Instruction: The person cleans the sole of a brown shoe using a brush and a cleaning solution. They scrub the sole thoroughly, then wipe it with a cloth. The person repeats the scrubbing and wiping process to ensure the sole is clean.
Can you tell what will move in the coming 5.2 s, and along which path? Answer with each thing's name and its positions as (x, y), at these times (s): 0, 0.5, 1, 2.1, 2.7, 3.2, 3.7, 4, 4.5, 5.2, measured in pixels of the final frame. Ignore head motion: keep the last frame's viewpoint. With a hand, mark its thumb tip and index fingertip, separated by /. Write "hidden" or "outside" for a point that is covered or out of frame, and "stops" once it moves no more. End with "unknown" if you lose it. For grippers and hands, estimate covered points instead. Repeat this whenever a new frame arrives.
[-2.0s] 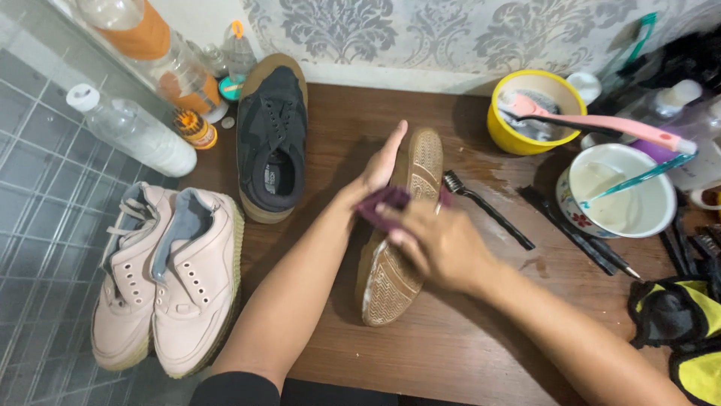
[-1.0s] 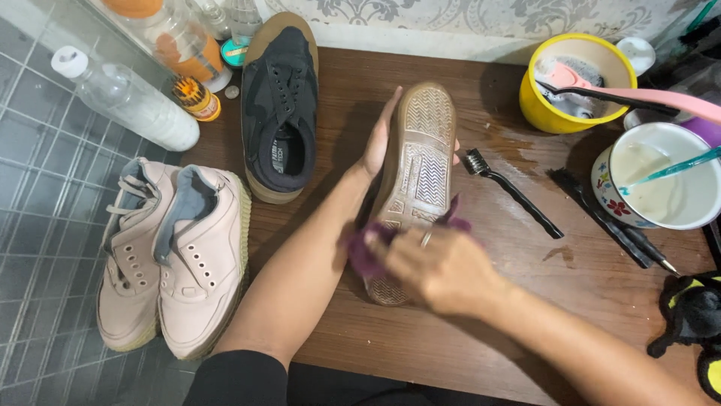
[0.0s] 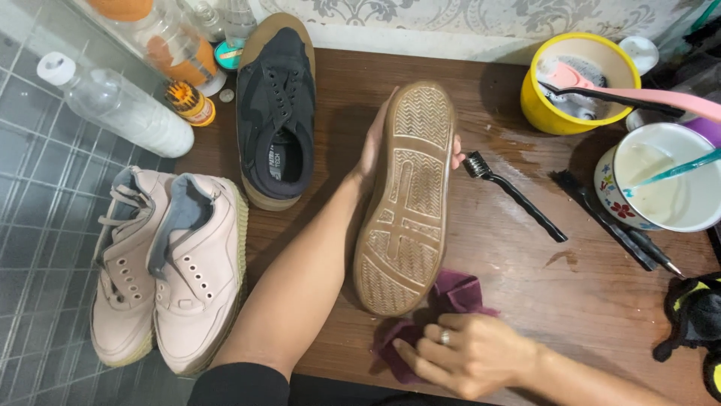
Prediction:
shoe with brown rubber sole: (408, 198) (412, 219) (408, 227) (399, 215) (409, 183) (411, 133) (392, 199) (414, 229) (445, 170) (437, 158)
purple cloth: (434, 316) (450, 124) (434, 133) (438, 161) (604, 260) (621, 253) stops
small black scrubbing brush: (516, 196) (516, 196) (516, 196) (516, 196) (516, 196) hidden hidden hidden (502, 169) (523, 140)
left hand: (405, 91)/(465, 137) (414, 131)/(432, 104) (419, 130)/(449, 119) (378, 99)/(434, 114) (340, 93)/(409, 96) (321, 57)/(409, 46) (308, 217)/(352, 147) (378, 255)/(399, 218) (416, 141)/(456, 166) (401, 130)/(461, 164)
right hand: (420, 363)/(400, 345) (468, 138)/(461, 105) (459, 144)/(462, 147) (435, 199)/(442, 153) (548, 203)/(577, 231) (424, 237)/(479, 125) (450, 216)/(478, 119) (480, 212)/(446, 129) (533, 194)/(540, 169) (539, 174)/(539, 170)

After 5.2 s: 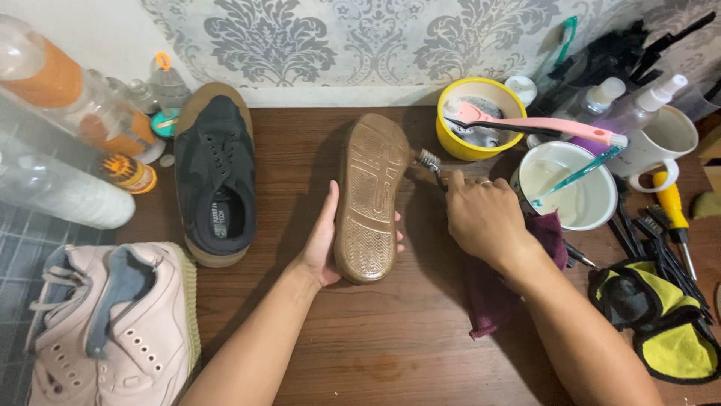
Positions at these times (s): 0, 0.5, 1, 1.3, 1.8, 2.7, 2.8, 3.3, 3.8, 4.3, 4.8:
shoe with brown rubber sole: (372, 197) (377, 196) (374, 209) (370, 230) (376, 238) (370, 245) (372, 242) (383, 224) stops
small black scrubbing brush: (442, 173) (508, 130) (523, 113) (435, 157) (425, 170) (388, 218) (393, 205) (383, 249) (388, 257) (388, 258) (397, 252)
left hand: (334, 177)/(395, 199) (341, 180)/(399, 194) (348, 188)/(388, 204) (352, 202)/(387, 217) (358, 210)/(397, 221) (355, 210)/(396, 226) (355, 208)/(397, 221) (362, 206)/(379, 239) (362, 208)/(375, 243) (362, 209)/(371, 246) (363, 207)/(365, 243)
right hand: (462, 200)/(463, 195) (529, 127)/(541, 134) (555, 114)/(542, 107) (454, 156)/(451, 148) (399, 183)/(431, 169) (373, 235)/(398, 213) (382, 219)/(405, 202) (360, 280)/(391, 260) (347, 297)/(383, 272) (342, 295)/(386, 277) (349, 287)/(403, 263)

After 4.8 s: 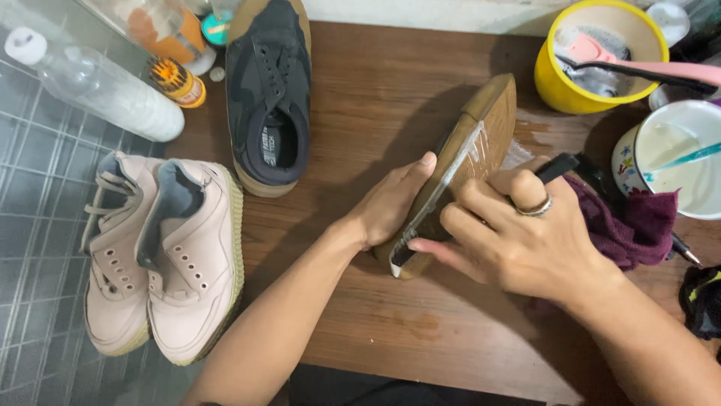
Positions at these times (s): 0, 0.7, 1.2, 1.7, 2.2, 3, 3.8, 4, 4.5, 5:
shoe with brown rubber sole: (453, 173) (449, 177) (446, 181) (448, 182) (447, 182) (448, 182) (422, 223) (412, 248) (427, 261) (425, 265)
small black scrubbing brush: (479, 212) (472, 200) (518, 131) (498, 164) (522, 142) (518, 146) (473, 215) (459, 235) (539, 138) (524, 157)
left hand: (433, 153)/(427, 195) (427, 158)/(441, 156) (427, 153)/(465, 183) (429, 154)/(464, 181) (428, 154)/(465, 185) (431, 156)/(466, 189) (398, 139)/(455, 177) (441, 162)/(478, 151) (444, 171)/(478, 149) (443, 183)/(474, 148)
right hand: (407, 242)/(478, 225) (429, 223)/(466, 208) (479, 140)/(512, 136) (456, 180)/(490, 174) (483, 141)/(517, 146) (488, 145)/(528, 145) (432, 228)/(481, 211) (420, 254)/(468, 237) (510, 137)/(540, 146) (492, 159)/(524, 172)

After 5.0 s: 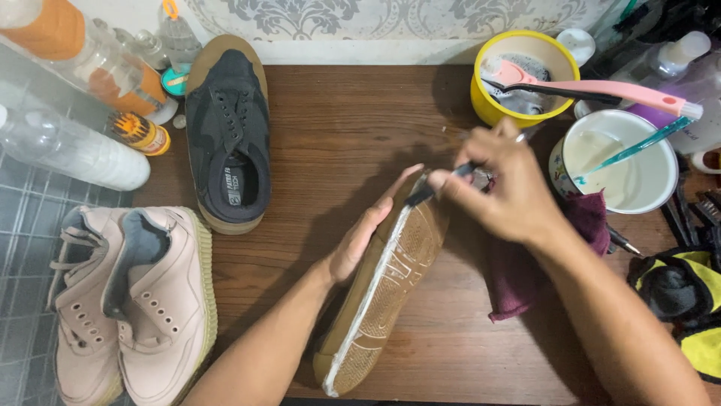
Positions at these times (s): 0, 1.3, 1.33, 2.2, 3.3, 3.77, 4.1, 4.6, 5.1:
small black scrubbing brush: (460, 173) (475, 163) (471, 169) (470, 171) (485, 153) (491, 159) (482, 144) (449, 194) (412, 280)
left hand: (388, 204)/(418, 168) (400, 203)/(426, 172) (401, 204)/(427, 172) (403, 204)/(428, 173) (396, 200)/(423, 168) (387, 204)/(418, 165) (386, 201)/(416, 165) (382, 200)/(414, 164) (375, 195)/(412, 161)
right hand: (432, 177)/(463, 186) (446, 175)/(480, 166) (436, 194)/(468, 184) (438, 191)/(468, 185) (457, 154)/(486, 165) (455, 161)/(481, 167) (454, 153)/(487, 153) (399, 220)/(439, 212) (355, 323)/(392, 299)

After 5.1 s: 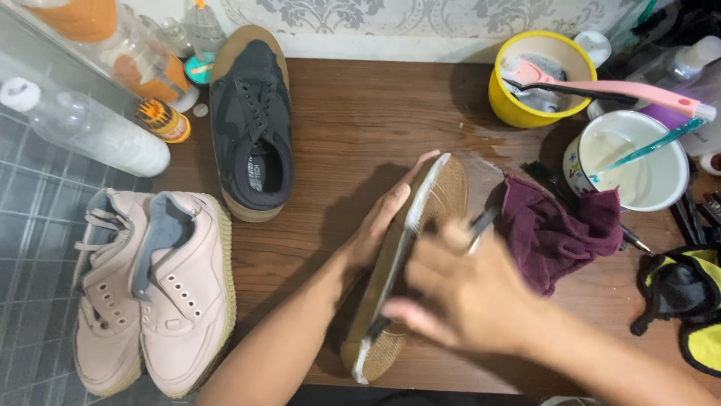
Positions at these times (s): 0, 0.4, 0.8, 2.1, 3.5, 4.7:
shoe with brown rubber sole: (403, 265) (403, 263) (401, 259) (390, 268) (394, 219) (381, 210)
purple cloth: (554, 231) (554, 231) (560, 222) (447, 163) (374, 231) (377, 308)
small black scrubbing brush: (439, 268) (558, 168) (523, 283) (456, 234) (414, 287) hidden
left hand: (403, 185)/(437, 154) (396, 179)/(432, 149) (387, 172)/(435, 194) (411, 178)/(443, 166) (369, 181)/(372, 143) (350, 141)/(425, 156)
right hand: (384, 308)/(419, 287) (524, 184)/(575, 171) (519, 262)/(530, 236) (436, 184)/(422, 160) (376, 262)/(365, 233) (379, 379)/(381, 377)

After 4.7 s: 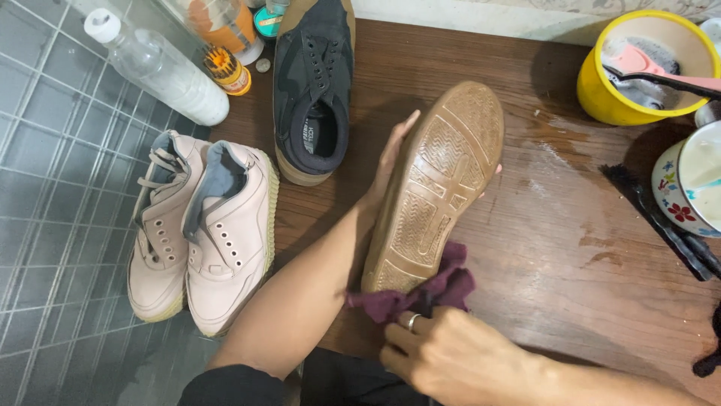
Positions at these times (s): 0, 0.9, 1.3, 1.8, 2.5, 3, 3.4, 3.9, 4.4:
shoe with brown rubber sole: (434, 192) (436, 233) (436, 248) (432, 263) (441, 277) (436, 278) (438, 274) (399, 270) (393, 271)
purple cloth: (417, 291) (609, 231) stops
small black scrubbing brush: hidden outside (694, 99) (700, 74) (537, 153) (540, 148) (538, 150) (550, 155) (551, 164)
left hand: (414, 113)/(492, 141) (444, 133)/(515, 152) (455, 130)/(518, 186) (468, 139)/(520, 207) (491, 167)/(504, 176) (473, 172)/(489, 174) (480, 173)/(512, 170) (432, 194)/(446, 173) (440, 186)/(459, 170)
right hand: (405, 361)/(407, 359) outside (703, 105)/(705, 91) outside (505, 139)/(522, 166) (507, 134)/(528, 159) (505, 135)/(525, 159) (520, 136)/(537, 168) (524, 144)/(542, 173)

